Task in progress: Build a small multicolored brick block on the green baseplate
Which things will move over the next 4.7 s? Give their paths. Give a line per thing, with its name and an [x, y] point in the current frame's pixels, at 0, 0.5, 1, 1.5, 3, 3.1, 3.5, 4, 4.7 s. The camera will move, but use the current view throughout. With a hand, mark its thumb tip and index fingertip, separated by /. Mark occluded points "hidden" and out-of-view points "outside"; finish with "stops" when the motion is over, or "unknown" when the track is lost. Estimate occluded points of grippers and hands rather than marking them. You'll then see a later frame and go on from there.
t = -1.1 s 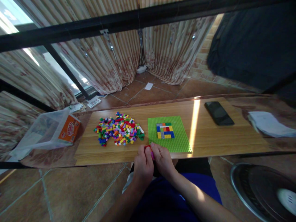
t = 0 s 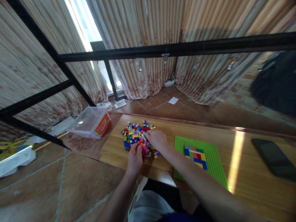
pink and red brick piece: [143, 148] [145, 146] [148, 145] [149, 144] hidden hidden hidden hidden hidden
small orange brick: hidden hidden hidden hidden hidden [144, 143] [167, 156] [209, 180] [206, 156]
left hand: [143, 144]/[143, 146] [145, 145]/[144, 148] [149, 144]/[149, 147] [154, 146]/[153, 148] [139, 143]/[140, 141] [143, 145]/[144, 143] [179, 177]/[183, 177] [172, 173]/[175, 166] [188, 175]/[190, 163]
right hand: [145, 133]/[150, 137] [147, 132]/[148, 137] [147, 137]/[149, 141] [150, 138]/[150, 146] [167, 145]/[164, 148] [172, 154]/[169, 156] [182, 175]/[177, 171] [211, 183]/[206, 176] [208, 157]/[203, 154]

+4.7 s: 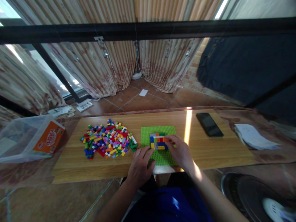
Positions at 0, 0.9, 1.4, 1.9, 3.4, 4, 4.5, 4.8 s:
small orange brick: [165, 139] [152, 135] [152, 135] [151, 135] hidden [151, 135] stops
dark green brick: [133, 147] [133, 147] [133, 147] [133, 147] [133, 147] [159, 132] [156, 134] [155, 134]
right hand: [166, 141]/[163, 139] [153, 137]/[149, 134] [152, 138]/[151, 136] [152, 138]/[151, 137] [134, 147]/[133, 149] [161, 133]/[160, 132] [158, 136]/[156, 134] [157, 135]/[155, 133]

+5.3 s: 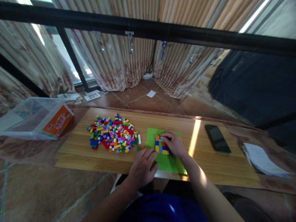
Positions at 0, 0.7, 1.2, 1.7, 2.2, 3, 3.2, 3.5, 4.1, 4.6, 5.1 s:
red brick: hidden hidden hidden [131, 132] [131, 132] [132, 132] [133, 131] [161, 136] [167, 138] stops
right hand: [161, 137]/[160, 137] [162, 137]/[160, 136] [163, 137]/[160, 137] [163, 138]/[160, 137] [144, 141]/[143, 138] [130, 135]/[131, 132] [132, 134]/[132, 131] [160, 138]/[159, 135] [167, 141]/[165, 137] [168, 141]/[164, 138] [167, 141]/[165, 140]

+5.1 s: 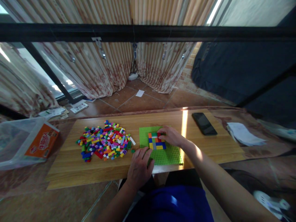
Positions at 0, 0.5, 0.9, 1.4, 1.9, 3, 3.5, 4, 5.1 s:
dark green brick: [129, 145] [129, 145] [129, 145] [129, 145] [130, 145] [168, 139] [168, 138] [164, 135] [162, 135]
right hand: [159, 138]/[157, 137] [160, 134]/[157, 131] [158, 135]/[157, 135] [138, 142]/[136, 140] [129, 150]/[130, 145] [172, 142]/[164, 135] [170, 141]/[165, 136] [164, 139]/[162, 135] [161, 140]/[160, 138]

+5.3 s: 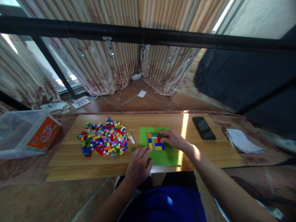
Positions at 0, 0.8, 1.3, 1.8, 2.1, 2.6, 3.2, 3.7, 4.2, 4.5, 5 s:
long white brick: [132, 139] [132, 139] [132, 139] [132, 139] [132, 139] [132, 139] [133, 140] [144, 136] [153, 138] stops
left hand: [151, 160]/[152, 151] [152, 159]/[153, 148] [116, 142]/[116, 136] [107, 128]/[109, 125] [107, 129]/[109, 129] [108, 133]/[109, 135] [132, 141]/[135, 142] [144, 137]/[145, 137] [151, 138]/[153, 140] [151, 140]/[153, 140] [154, 140]/[155, 141]
right hand: [161, 139]/[159, 136] [176, 133]/[175, 133] [176, 136]/[176, 135] [177, 135]/[176, 135] stops

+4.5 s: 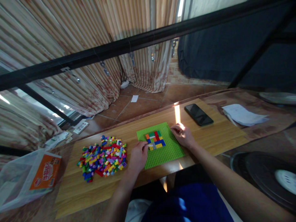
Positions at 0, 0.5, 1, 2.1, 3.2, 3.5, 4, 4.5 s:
long white brick: [149, 146] [149, 145] [161, 140] [163, 139] [163, 139] [163, 140] [160, 143] [160, 143]
left hand: [147, 145]/[149, 145] [149, 145]/[151, 146] [161, 142]/[162, 143] [168, 142]/[163, 141] [164, 150]/[166, 144] [163, 150]/[166, 144] [162, 151]/[164, 147] [153, 159]/[155, 152]
right hand: [172, 130]/[170, 132] [172, 130]/[171, 132] [172, 130]/[171, 132] [162, 135]/[164, 139] [161, 135]/[164, 138] [160, 135]/[166, 141] [170, 128]/[172, 133] [160, 140]/[158, 136]

